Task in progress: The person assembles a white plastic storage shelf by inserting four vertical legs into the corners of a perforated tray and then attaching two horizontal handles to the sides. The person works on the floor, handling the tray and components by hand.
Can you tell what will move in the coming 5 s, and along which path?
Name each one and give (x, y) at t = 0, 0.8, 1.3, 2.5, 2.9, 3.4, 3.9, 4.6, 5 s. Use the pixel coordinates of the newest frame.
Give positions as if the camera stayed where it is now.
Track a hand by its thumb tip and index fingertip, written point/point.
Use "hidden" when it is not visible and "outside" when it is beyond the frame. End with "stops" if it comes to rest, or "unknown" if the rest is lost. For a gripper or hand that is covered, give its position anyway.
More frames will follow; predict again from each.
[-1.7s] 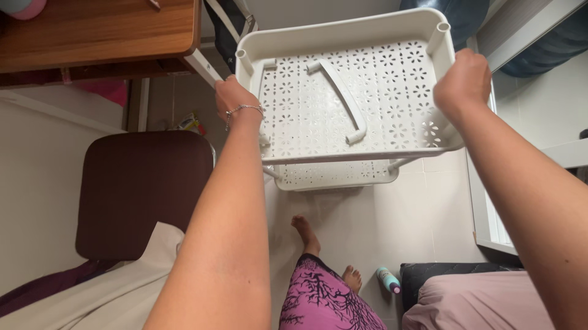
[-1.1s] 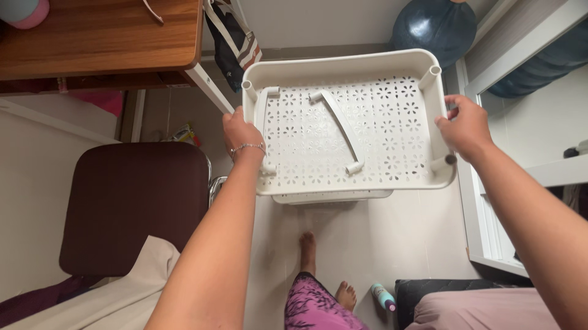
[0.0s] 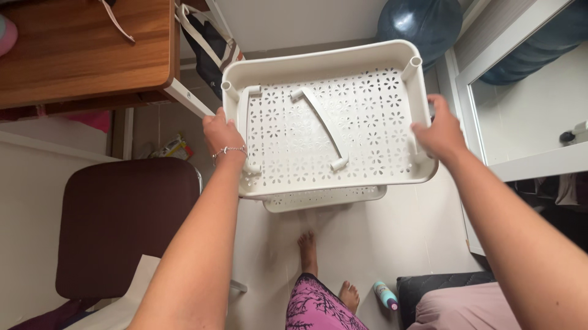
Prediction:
white perforated plastic shelf tray: (326, 125) (330, 117) (322, 117) (313, 125) (312, 124) (312, 126) (314, 133) (298, 152) (292, 148)
left hand: (230, 120)/(224, 107) (371, 199)/(384, 149) (351, 177)/(372, 174) (355, 180)/(377, 174) (347, 185)/(375, 174) (354, 180)/(374, 176) (369, 81)/(391, 46) (389, 95)/(388, 101) (380, 88)/(392, 88)
right hand: (415, 127)/(430, 102) (424, 127)/(429, 114) (419, 138)/(412, 153) (412, 136)/(411, 157) (412, 136)/(409, 161) (409, 139)/(409, 157) (403, 158)/(407, 165) (383, 95)/(374, 99) (383, 109)/(377, 111)

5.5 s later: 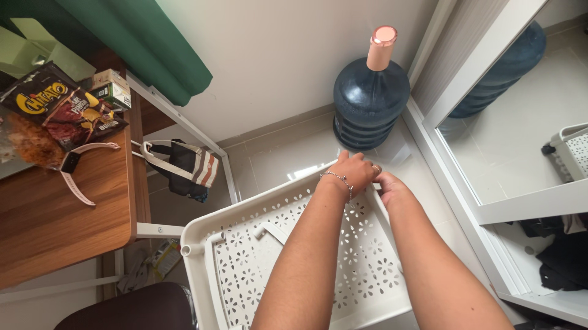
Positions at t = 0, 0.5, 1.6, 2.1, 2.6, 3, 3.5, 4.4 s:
white perforated plastic shelf tray: (296, 257) (295, 257) (298, 251) (298, 245) (300, 245) (300, 247) (297, 252) (300, 255)
left hand: (361, 180)/(372, 177) (359, 187)/(371, 177) (333, 173)/(337, 159) (331, 172)/(334, 162) (330, 165)/(340, 158) (335, 173)/(341, 155) (449, 258)/(416, 230) (441, 262)/(419, 226)
right hand: (369, 176)/(366, 175) (368, 182)/(364, 185) (343, 151)/(355, 174) (340, 148)/(359, 174) (383, 178)/(382, 186) (392, 212)/(400, 246) (388, 224)/(401, 210) (404, 214)/(421, 218)

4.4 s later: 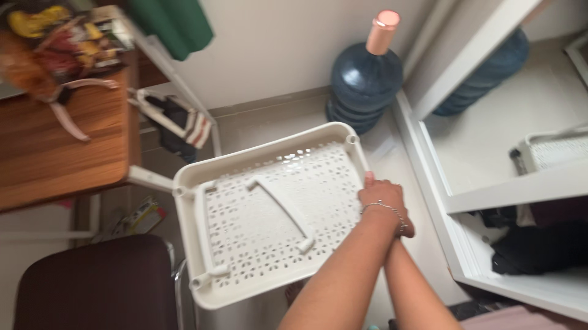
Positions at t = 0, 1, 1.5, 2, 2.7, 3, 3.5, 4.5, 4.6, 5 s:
white perforated plastic shelf tray: (277, 215) (323, 190) (371, 181) (378, 185) (377, 186) (377, 187) (377, 185) (377, 186) (378, 188) (359, 185)
left hand: (406, 230)/(392, 199) (219, 174)/(215, 178) (272, 156)/(269, 159) (261, 160)/(278, 166) (260, 159)/(270, 163) (264, 160)/(271, 162) (270, 164)/(275, 167) (253, 157)/(272, 163) (241, 149)/(265, 157) (249, 137)/(271, 144)
right hand: (381, 189)/(396, 196) (306, 134)/(306, 127) (363, 121)/(359, 110) (266, 155)/(261, 149) (260, 155)/(259, 157) (262, 158)/(261, 160) (267, 160)/(261, 164) (249, 148)/(266, 150) (249, 159)/(271, 156) (256, 152)/(264, 160)

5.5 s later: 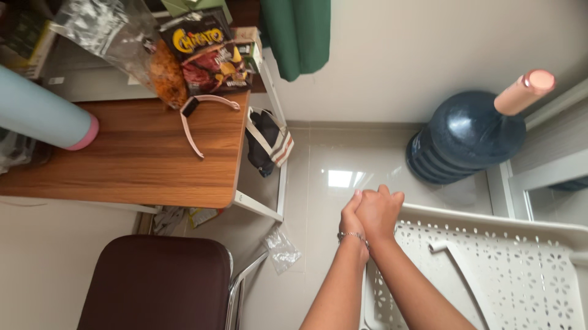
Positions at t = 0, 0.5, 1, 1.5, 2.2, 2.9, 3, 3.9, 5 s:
white perforated plastic shelf tray: (476, 275) (488, 298) (487, 303) (498, 317) (509, 323) (507, 317) (503, 320) (506, 303) outside
white plastic handle: (469, 282) (469, 282) (469, 282) (469, 282) (469, 282) (469, 282) (469, 282) hidden outside
left hand: (357, 188)/(370, 196) (352, 265)/(355, 283) (346, 284)/(356, 283) (352, 287)/(364, 293) (371, 243)/(374, 254) (391, 283)/(351, 253) (391, 283)/(352, 252) (388, 264)/(352, 244) (568, 326)/(538, 303)
right hand: (358, 200)/(362, 209) (366, 222)/(386, 200) (354, 273)/(367, 258) (357, 274)/(370, 264) (353, 281)/(372, 256) (350, 288)/(350, 273) (352, 283)/(352, 271) (354, 284)/(350, 275) outside/(540, 325)

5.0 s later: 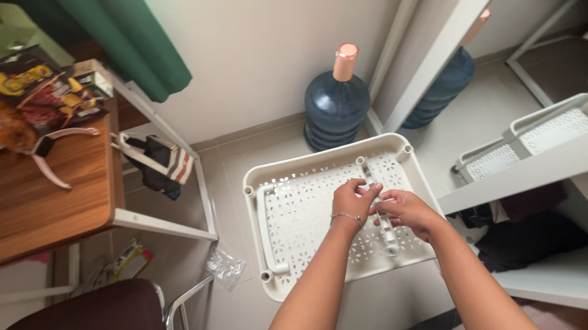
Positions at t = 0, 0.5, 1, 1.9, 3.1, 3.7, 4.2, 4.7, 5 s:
white plastic handle: (378, 205) (444, 178) (435, 178) (429, 172) (422, 180) (423, 183) (430, 191) (431, 191) (431, 197)
left hand: (378, 190)/(365, 186) (397, 235)/(390, 179) (371, 255)/(382, 187) (366, 253)/(381, 188) (455, 176)/(411, 170) (450, 174)/(412, 171) (449, 174)/(412, 168) (446, 186)/(411, 173) (449, 187)/(408, 172)
right hand: (377, 206)/(376, 202) (436, 173)/(443, 168) (426, 172)/(434, 174) (420, 171)/(430, 178) (414, 181)/(419, 186) (415, 184)/(420, 186) (413, 203)/(432, 191) (423, 222)/(434, 210) (426, 227)/(432, 220)

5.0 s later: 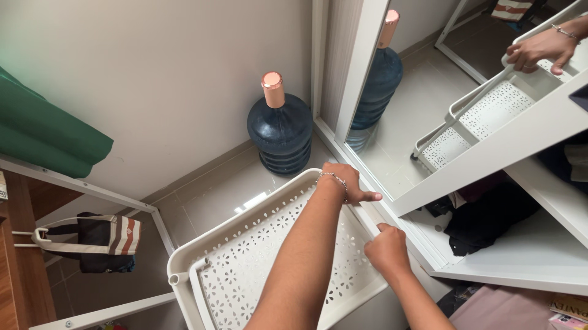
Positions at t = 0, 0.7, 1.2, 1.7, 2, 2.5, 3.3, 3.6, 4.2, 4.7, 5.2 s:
white perforated plastic shelf tray: (274, 264) (274, 264) (274, 264) (274, 264) (274, 264) (278, 255) (255, 251) (255, 251) (251, 265) (248, 264) (240, 265)
white plastic handle: (366, 218) (364, 213) (349, 191) (344, 192) (346, 189) (354, 204) (322, 198) stops
white plastic handle: (199, 296) (199, 296) (199, 296) (199, 296) (199, 296) (199, 296) (195, 271) (172, 296) outside outside (127, 310)
left hand: (383, 202)/(347, 191) (378, 185)/(348, 188) (340, 147)/(318, 160) (349, 162)/(322, 170) (350, 161)/(320, 166) (242, 227)/(238, 210) (203, 251)/(195, 243) (189, 272)/(189, 259) (155, 292)/(160, 286) (152, 283)/(170, 282) (147, 235)/(156, 256)
right hand: (372, 245)/(378, 236) (369, 243)/(376, 227) (334, 187)/(346, 174) (329, 169)/(342, 172) (329, 173)/(341, 173) (325, 187)/(331, 181) (218, 247)/(216, 255) (192, 279)/(196, 277) (164, 288)/(164, 285) (151, 298)/(156, 291) (133, 316)/(160, 299)

